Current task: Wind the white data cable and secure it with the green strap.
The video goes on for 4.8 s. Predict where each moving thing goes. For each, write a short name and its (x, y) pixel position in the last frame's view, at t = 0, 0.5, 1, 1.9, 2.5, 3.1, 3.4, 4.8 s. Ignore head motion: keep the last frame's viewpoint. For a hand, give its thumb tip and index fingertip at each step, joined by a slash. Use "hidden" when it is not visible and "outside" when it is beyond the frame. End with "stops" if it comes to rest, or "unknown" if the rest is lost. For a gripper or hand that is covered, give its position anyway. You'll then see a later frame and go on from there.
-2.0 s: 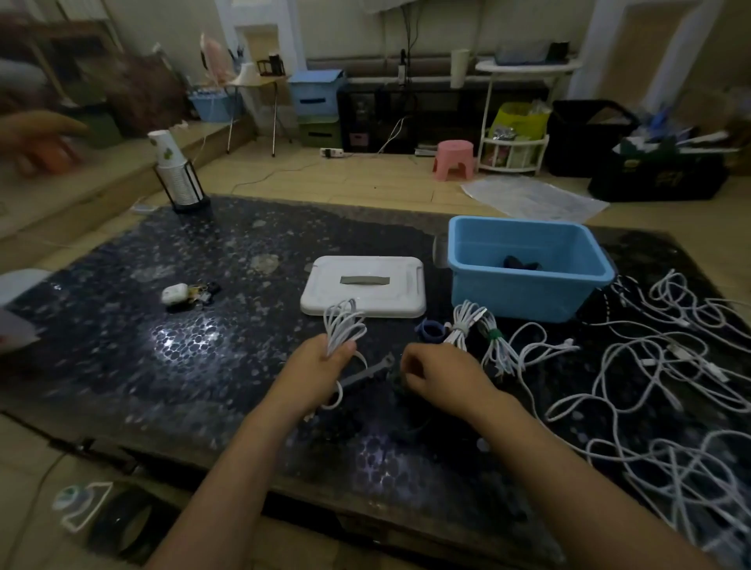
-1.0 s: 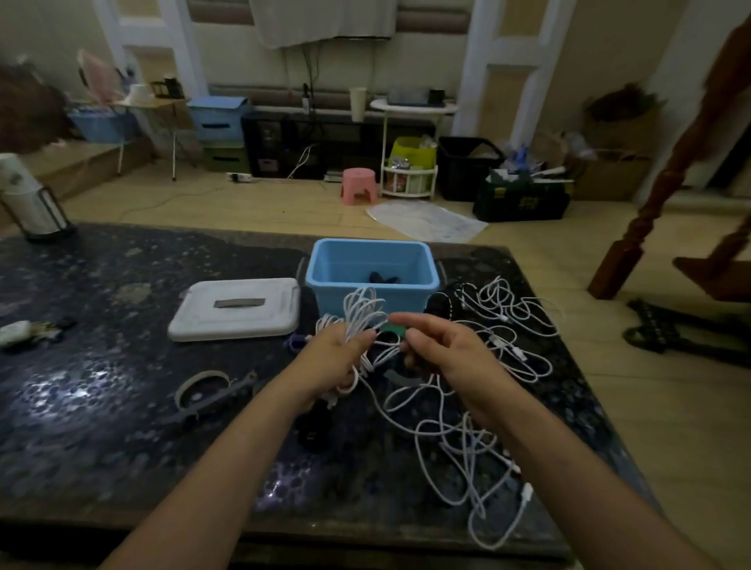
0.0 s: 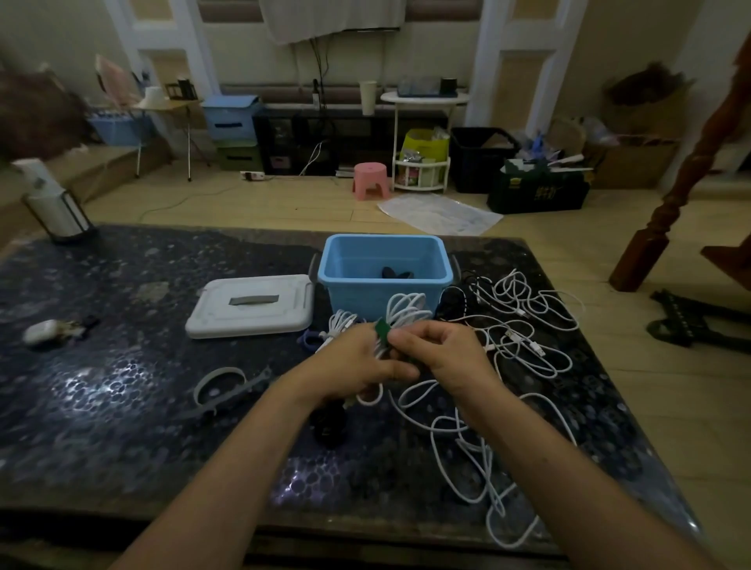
coiled white data cable: (401, 320) (405, 313) (402, 304) (408, 372) (401, 381) (390, 394) (386, 373) (415, 357)
green strap: (383, 330) (390, 330) (396, 329) (407, 322) (408, 339) (401, 365) (388, 361) (406, 341)
left hand: (413, 372)/(409, 361) (397, 301)/(394, 360) (387, 293)/(395, 330) (422, 362)/(412, 366) (412, 357)/(399, 352) (409, 373)/(422, 373) (389, 355)/(400, 361) (401, 350)/(394, 362)
right hand: (389, 336)/(390, 341) (388, 322)/(391, 345) (401, 340)/(409, 346) (407, 337)/(403, 338) (405, 350)/(408, 329) (400, 355)/(397, 347) (387, 392)/(395, 352) (395, 376)/(403, 359)

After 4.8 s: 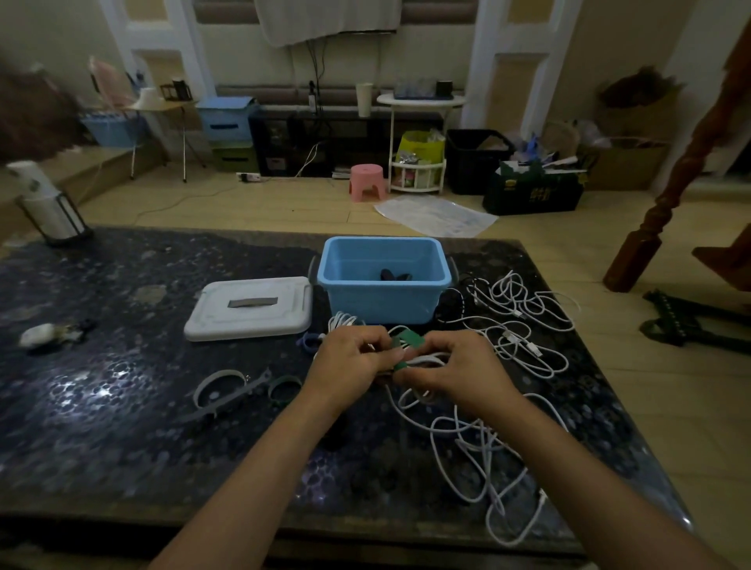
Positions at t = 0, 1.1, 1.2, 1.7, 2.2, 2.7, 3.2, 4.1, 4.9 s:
coiled white data cable: (417, 360) (400, 367) (400, 366) (411, 365) (409, 360) (397, 360) (393, 368) (364, 377) (340, 384)
green strap: (407, 343) (389, 356) (389, 358) (393, 363) (392, 361) (390, 375) (381, 377) (358, 386) hidden
left hand: (403, 353)/(396, 364) (395, 352)/(388, 358) (395, 351)/(391, 358) (391, 361)/(400, 360) (391, 363)/(405, 360) (380, 366)/(391, 350) (382, 384)/(385, 372) (375, 387)/(368, 376) (359, 353)/(338, 372)
right hand: (397, 378)/(404, 362) (394, 379)/(398, 362) (394, 379)/(398, 364) (398, 380)/(402, 372) (398, 366)/(400, 365) (387, 365)/(391, 368) (383, 373)/(386, 378) (364, 368)/(370, 379) (412, 377)/(409, 371)

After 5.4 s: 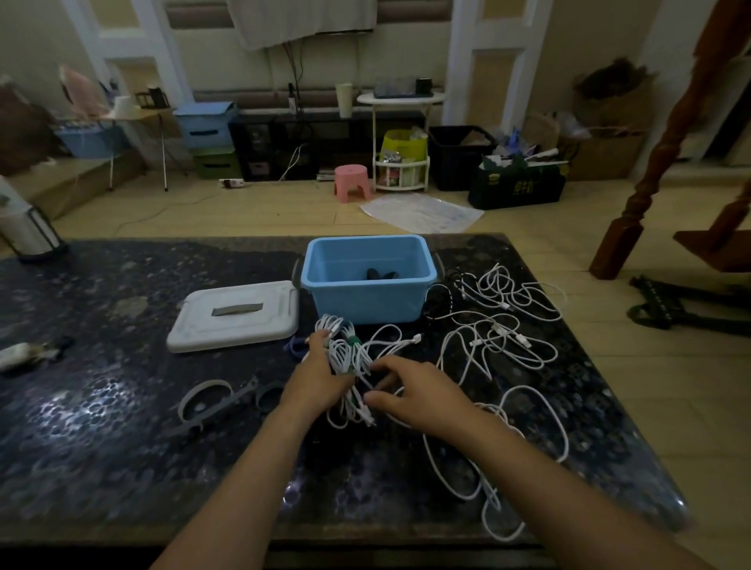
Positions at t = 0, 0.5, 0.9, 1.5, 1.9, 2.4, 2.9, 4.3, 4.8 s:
coiled white data cable: (351, 385) (349, 397) (342, 399) stops
long white data cable: (475, 464) (457, 426) (484, 412) (465, 424) (443, 450) (429, 439) (458, 395) (233, 291) (206, 324)
white cable bundle with grey tie: (330, 326) (297, 349) (273, 347) stops
left hand: (355, 374)/(332, 335) (348, 366)/(349, 335) (371, 361)/(360, 318) (372, 311)/(378, 319) (360, 300)/(356, 276) (353, 299)/(358, 280) (377, 369)/(382, 325) (272, 307)/(267, 337) (237, 291)/(274, 323)
right hand: (363, 394)/(366, 362) (394, 329)/(393, 340) (444, 232)/(417, 236) (422, 317)/(432, 266) (362, 368)/(368, 275) (355, 376)/(367, 303) (414, 279)/(413, 276) (304, 320)/(304, 329) (297, 353)/(303, 372)

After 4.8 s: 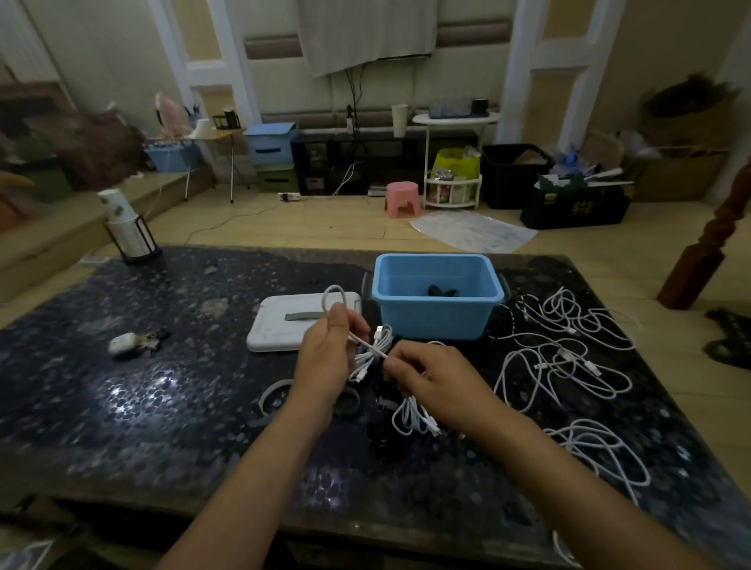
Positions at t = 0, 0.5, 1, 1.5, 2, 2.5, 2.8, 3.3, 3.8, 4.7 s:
long white data cable: (350, 329) (373, 342) (411, 352) (391, 332) (386, 329) (367, 328) (379, 313) (392, 343) (371, 328) (364, 330)
left hand: (336, 301)/(365, 331) (363, 305)/(392, 335) (403, 340)/(413, 386) (373, 326)/(372, 362) (402, 322)/(404, 365) (357, 303)/(387, 339) (372, 302)/(403, 326) (386, 326)/(394, 363) (357, 310)/(365, 347) (354, 301)/(383, 327)
right hand: (384, 360)/(390, 378) (403, 370)/(413, 372) (415, 361)/(448, 358) (446, 324)/(452, 344) (397, 347)/(398, 360) (378, 381)/(383, 408) (364, 386)/(385, 427) (433, 343)/(445, 370) (440, 348)/(442, 379) (384, 382)/(392, 405)

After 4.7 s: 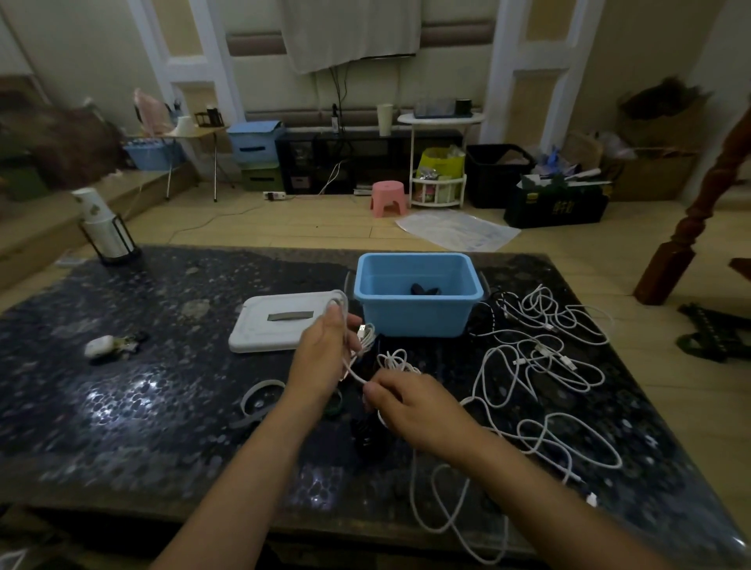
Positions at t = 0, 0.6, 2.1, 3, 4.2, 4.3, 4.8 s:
long white data cable: (344, 329) (377, 332) (385, 337) (364, 338) (404, 345) (401, 342) (383, 332)
left hand: (333, 300)/(362, 326) (373, 317)/(388, 355) (385, 323)/(404, 357) (356, 299)/(380, 338) (412, 333)/(415, 374) (410, 331)/(408, 376) (381, 319)/(392, 357)
right hand: (363, 380)/(371, 402) (398, 362)/(409, 384) (380, 358)/(388, 379) (388, 391)/(409, 406) (419, 332)/(439, 351) (417, 332)/(438, 352) (409, 336)/(410, 353)

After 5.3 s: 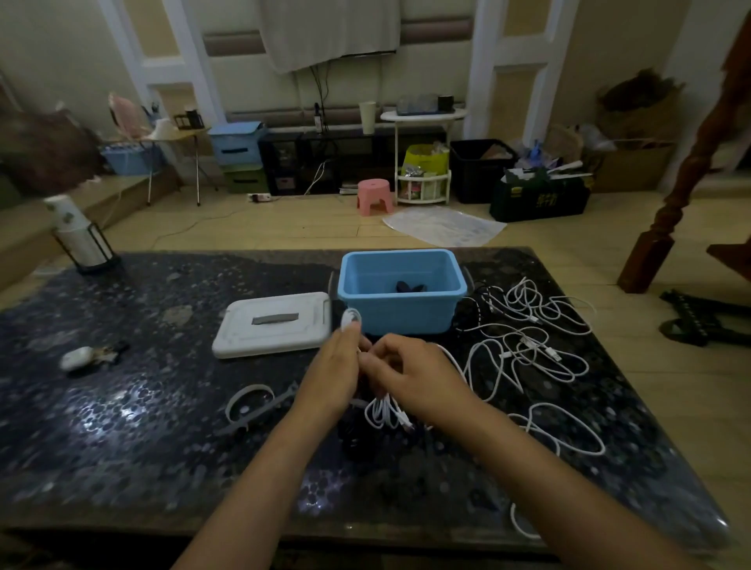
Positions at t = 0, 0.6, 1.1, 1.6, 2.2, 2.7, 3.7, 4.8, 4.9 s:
long white data cable: (352, 322) (348, 323) (377, 338) (342, 330) (359, 322) (339, 325) (362, 332) (381, 342) (376, 336)
left hand: (354, 314)/(380, 344) (338, 294)/(372, 318) (384, 323)/(379, 371) (336, 299)/(348, 348) (370, 305)/(390, 341) (322, 288)/(358, 314) (369, 314)/(377, 353) (396, 346)/(404, 364) (389, 336)/(393, 356)
right hand: (358, 354)/(366, 365) (341, 380)/(363, 412) (398, 326)/(404, 358) (418, 321)/(419, 341) (363, 348)/(369, 364) (343, 379)/(364, 406) (397, 338)/(385, 354) (388, 337)/(386, 340) (393, 329)/(385, 331)

